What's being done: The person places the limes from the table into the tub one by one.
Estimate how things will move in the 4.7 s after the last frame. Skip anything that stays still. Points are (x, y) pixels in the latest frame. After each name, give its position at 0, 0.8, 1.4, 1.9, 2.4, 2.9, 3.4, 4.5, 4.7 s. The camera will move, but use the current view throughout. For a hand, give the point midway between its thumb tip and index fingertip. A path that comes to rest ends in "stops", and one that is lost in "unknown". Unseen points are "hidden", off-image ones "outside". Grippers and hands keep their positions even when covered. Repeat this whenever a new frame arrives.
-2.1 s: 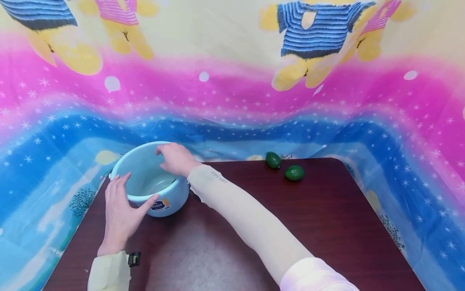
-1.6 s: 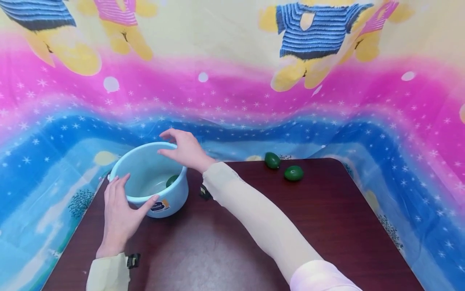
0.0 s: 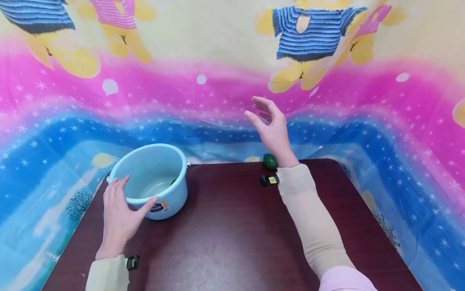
right hand: (253, 106) (291, 118) (298, 138) (295, 154) (292, 165) (291, 170) (295, 171) (295, 172) unknown

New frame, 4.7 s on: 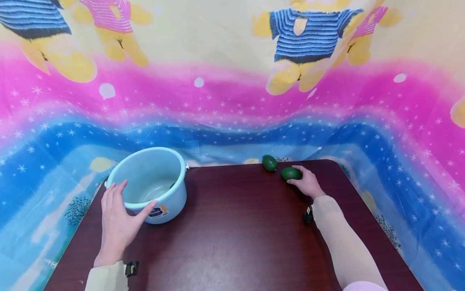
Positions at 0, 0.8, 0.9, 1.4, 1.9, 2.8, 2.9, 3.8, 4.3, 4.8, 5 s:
green lime: (291, 174) (291, 172) (292, 172) (291, 169) (288, 168) (286, 167) (286, 167) (280, 164) (275, 161) (268, 159) (265, 160)

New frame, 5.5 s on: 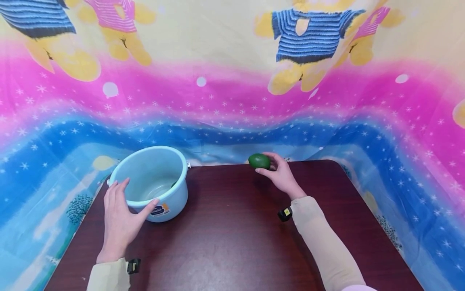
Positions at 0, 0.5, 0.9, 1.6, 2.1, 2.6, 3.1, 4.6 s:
green lime: (259, 162) (256, 162) (250, 162) (229, 161) (215, 162) (212, 162) (204, 160) (161, 161)
right hand: (262, 161) (259, 162) (252, 161) (232, 160) (217, 162) (214, 162) (206, 159) (162, 160)

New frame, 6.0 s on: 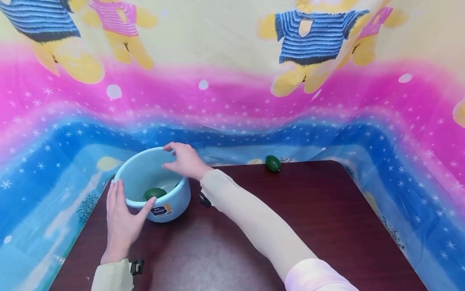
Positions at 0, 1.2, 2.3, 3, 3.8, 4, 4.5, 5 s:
right hand: (163, 157) (240, 120) (288, 132) (287, 147) (276, 157) stops

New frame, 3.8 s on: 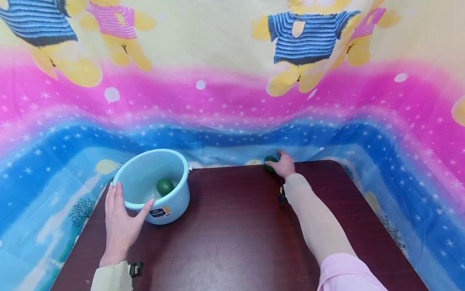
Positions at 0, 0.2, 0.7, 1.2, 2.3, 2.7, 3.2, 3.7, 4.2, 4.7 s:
green lime: (270, 163) (270, 162) (270, 162) (272, 160) (265, 154) (260, 154) (252, 153) (244, 151) (233, 149) (216, 150)
right hand: (274, 156) (272, 157) (272, 161) (274, 158) (265, 152) (260, 152) (252, 150) (244, 148) (232, 146) (216, 148)

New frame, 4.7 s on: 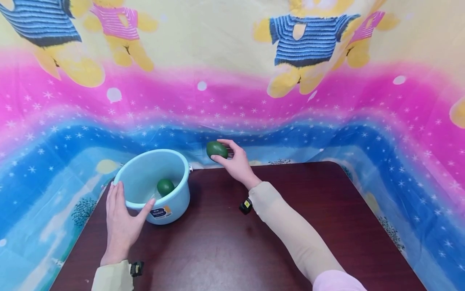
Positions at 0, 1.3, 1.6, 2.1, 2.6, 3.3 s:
green lime: (217, 150) (182, 160) (178, 162) (166, 164) (154, 170) (146, 180)
right hand: (216, 149) (180, 158) (176, 160) (165, 163) (153, 171) (148, 173)

